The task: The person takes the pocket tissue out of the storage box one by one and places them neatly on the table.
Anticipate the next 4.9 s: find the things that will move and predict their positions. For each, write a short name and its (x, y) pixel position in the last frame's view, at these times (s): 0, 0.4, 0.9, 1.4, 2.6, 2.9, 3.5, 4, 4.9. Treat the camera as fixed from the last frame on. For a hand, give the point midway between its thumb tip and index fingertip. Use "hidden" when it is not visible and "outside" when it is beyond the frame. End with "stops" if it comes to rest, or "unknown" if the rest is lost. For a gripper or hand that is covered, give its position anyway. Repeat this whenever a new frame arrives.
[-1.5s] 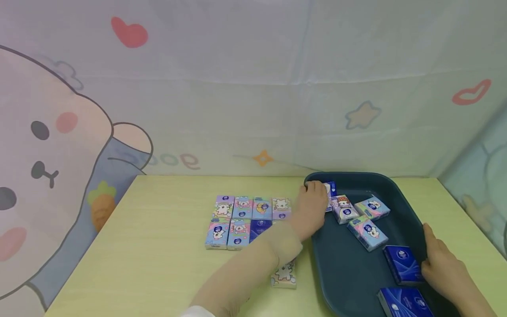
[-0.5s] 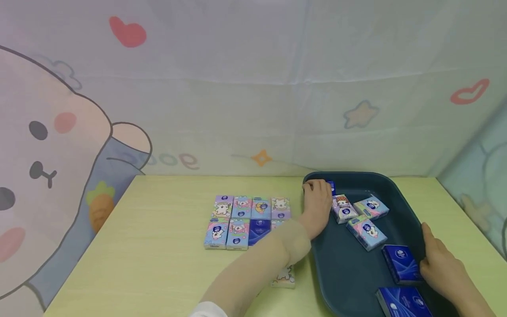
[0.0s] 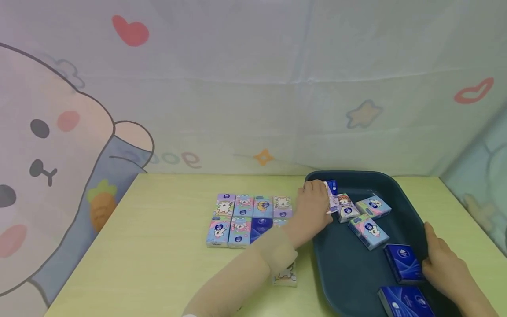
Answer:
purple cartoon tissue pack: (328, 198) (320, 203) (300, 226) (270, 245) (262, 264) stops
left hand: (318, 198) (312, 200) (294, 222) (269, 241) (258, 256) (257, 255) (258, 254) (270, 242) (309, 200)

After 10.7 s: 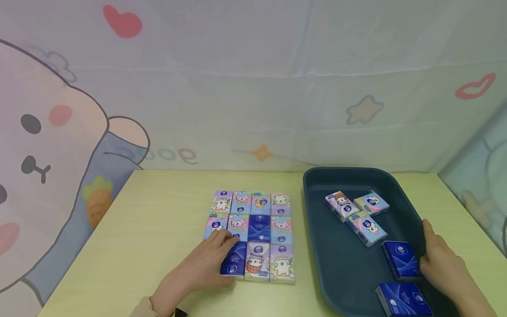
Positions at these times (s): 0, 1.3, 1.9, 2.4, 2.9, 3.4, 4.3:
purple tissue pack with red-hatted cartoon: (342, 206) (342, 206) (343, 206) (343, 206) (343, 207) (344, 203) (339, 194)
left hand: (237, 252) (317, 198) (332, 200) (337, 206) (337, 206) (337, 203) (328, 193)

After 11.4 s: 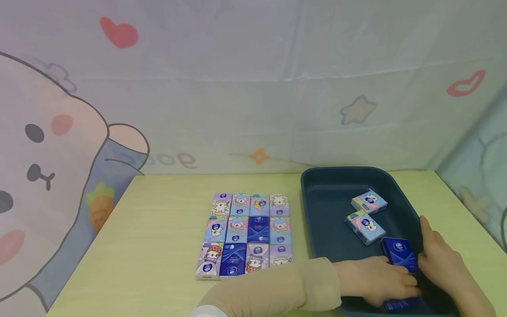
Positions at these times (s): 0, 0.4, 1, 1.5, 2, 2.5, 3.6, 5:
dark blue tissue pack: (400, 295) (393, 290) (353, 269) (315, 272) (295, 286) (288, 301) stops
left hand: (393, 292) (385, 285) (350, 261) (313, 264) (296, 278) (292, 290) (291, 292) (337, 225)

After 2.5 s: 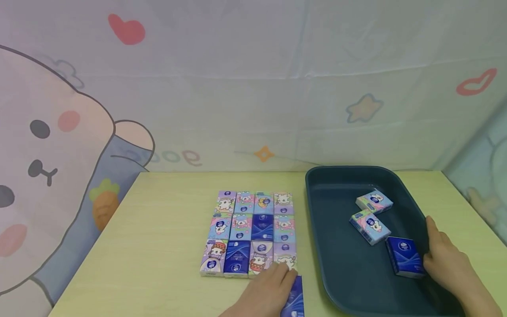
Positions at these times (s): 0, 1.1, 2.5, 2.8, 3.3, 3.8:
left hand: (295, 288) (294, 291) (341, 224) (349, 224) (362, 224) (361, 227)

